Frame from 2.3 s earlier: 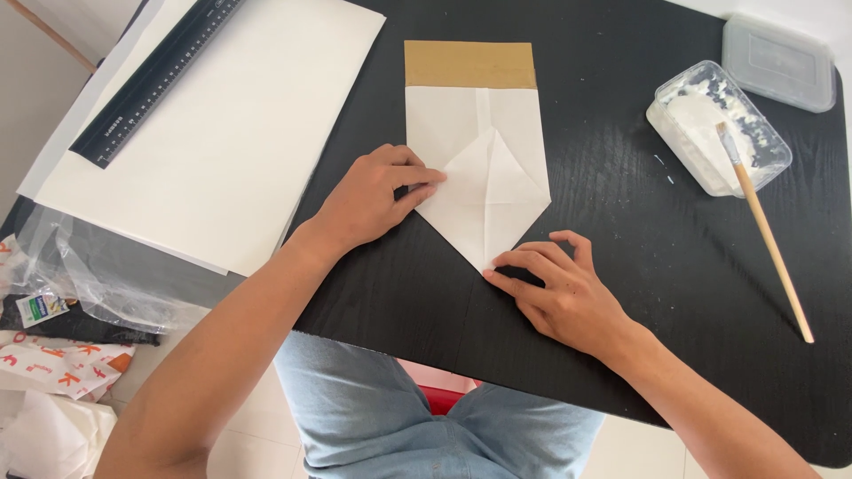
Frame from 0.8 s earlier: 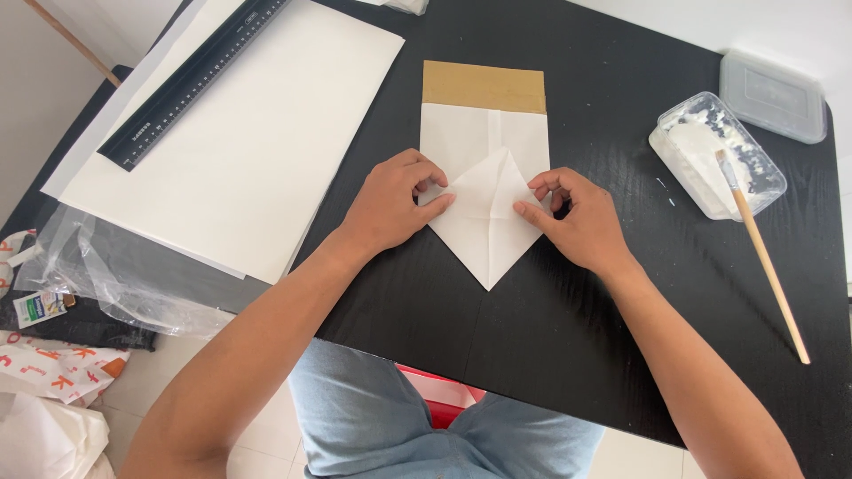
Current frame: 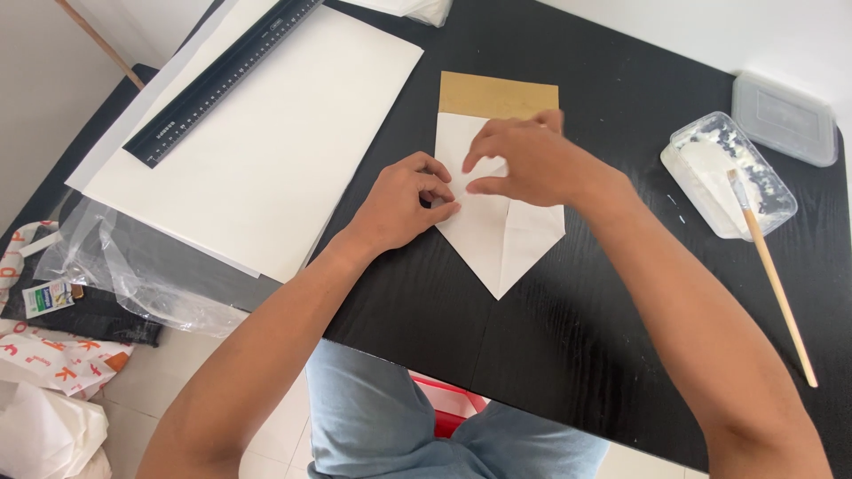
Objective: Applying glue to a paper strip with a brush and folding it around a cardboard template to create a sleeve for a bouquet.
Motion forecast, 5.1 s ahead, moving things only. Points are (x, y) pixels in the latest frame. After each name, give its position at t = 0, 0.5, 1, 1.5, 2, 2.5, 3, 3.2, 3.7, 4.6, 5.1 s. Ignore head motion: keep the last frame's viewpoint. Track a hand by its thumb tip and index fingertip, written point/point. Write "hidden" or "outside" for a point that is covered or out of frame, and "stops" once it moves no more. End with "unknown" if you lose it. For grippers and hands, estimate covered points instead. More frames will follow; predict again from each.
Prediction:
white paper sleeve around a cardboard template: (501, 202) (502, 193) (502, 190) (502, 182) (501, 183) (504, 185) (501, 194) (504, 199) (505, 189) (502, 184) (504, 183)
left hand: (454, 208)/(453, 201) (452, 207)/(452, 202) (451, 207)/(453, 202) (452, 210)/(454, 191) (454, 208)/(455, 202) (519, 159)/(521, 160) (559, 206)/(552, 194) (549, 210)/(554, 202) (540, 195)/(547, 191) (546, 133)/(530, 148) (463, 209)/(461, 204)
right hand: (468, 189)/(466, 177) (467, 200)/(468, 196) (484, 188)/(486, 184) (508, 135)/(514, 157) (550, 220)/(550, 213) (553, 219)/(553, 214) (554, 224)/(555, 218) (556, 226)/(557, 218) (555, 226)/(554, 219) (556, 222)/(556, 222) (555, 219)/(555, 215)

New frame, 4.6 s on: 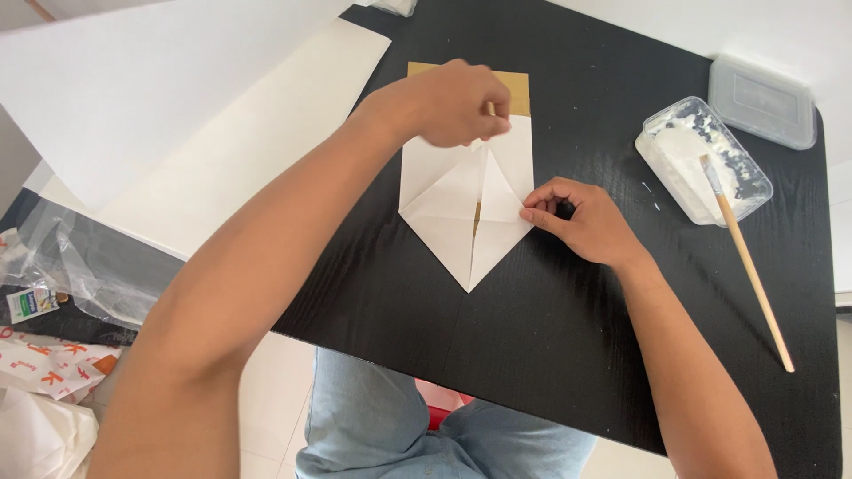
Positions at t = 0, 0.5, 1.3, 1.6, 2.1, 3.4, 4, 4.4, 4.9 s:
white paper sleeve around a cardboard template: (467, 176) (469, 174) (467, 174) (468, 173) (468, 173) (472, 162) (475, 150) stops
left hand: (507, 122)/(493, 138) (428, 202)/(426, 197) (436, 252)/(439, 240) (431, 202)/(438, 195) (434, 191)/(442, 176) (458, 191)/(473, 169) (498, 184)/(509, 174) (494, 177)/(508, 174) (504, 177)/(517, 171)
right hand: (524, 213)/(524, 213) (523, 210)/(523, 206) (512, 213)/(516, 189) (515, 208)/(514, 196) (512, 207)/(514, 192) (502, 182)/(505, 179) stops

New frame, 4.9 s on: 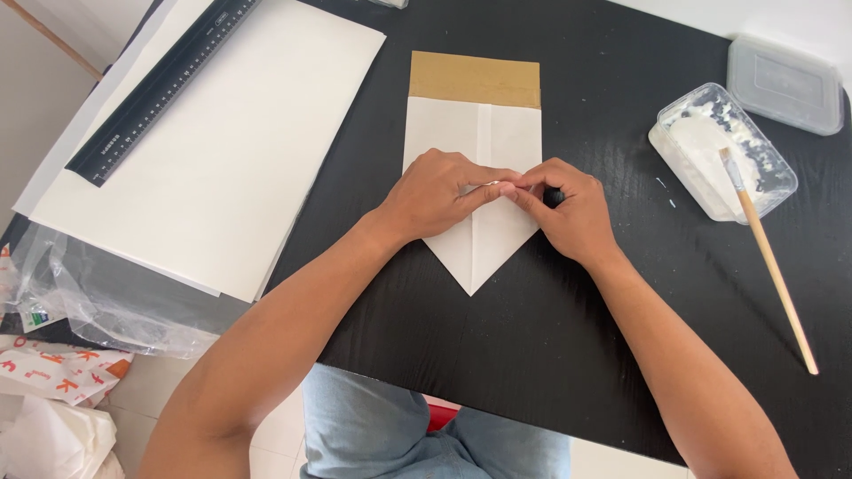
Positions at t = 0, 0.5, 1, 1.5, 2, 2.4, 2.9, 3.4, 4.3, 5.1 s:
left hand: (508, 182)/(521, 175) (462, 193)/(471, 172) (452, 187)/(460, 182) (455, 181)/(465, 183) (449, 192)/(465, 193) (449, 192)/(466, 195) (446, 198)/(466, 203) (447, 200)/(470, 209) (444, 194)/(473, 180) (447, 191)/(473, 179)
right hand: (507, 188)/(511, 185) (512, 186)/(512, 181) (517, 184)/(516, 180) (524, 185)/(522, 181) (527, 194)/(518, 189) (528, 197)/(517, 192) (528, 202)/(516, 201) (517, 217)/(499, 219) (542, 237)/(521, 223) (788, 265)/(758, 262)

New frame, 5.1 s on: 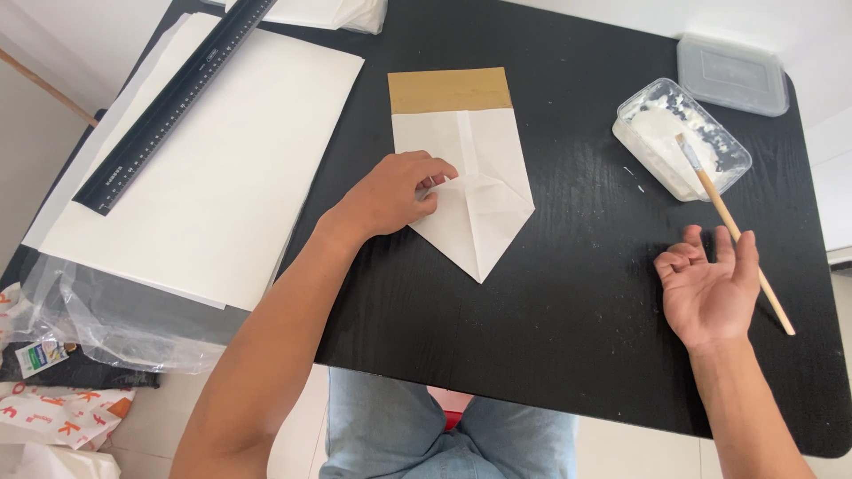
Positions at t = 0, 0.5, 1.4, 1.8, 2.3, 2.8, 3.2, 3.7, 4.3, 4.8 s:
wooden-handled glue brush: (735, 232) (760, 230) (787, 142) (787, 145) (793, 127) (770, 128) (666, 210) (617, 241) (606, 246) (592, 250)
right hand: (746, 232)/(722, 234) (778, 234)/(758, 221) (810, 142)/(795, 142) (808, 147)/(791, 145) outside/(817, 162) (835, 154)/(810, 148) (653, 206)/(647, 194) (611, 245)/(603, 233) (593, 248)/(597, 237) (581, 251)/(579, 249)

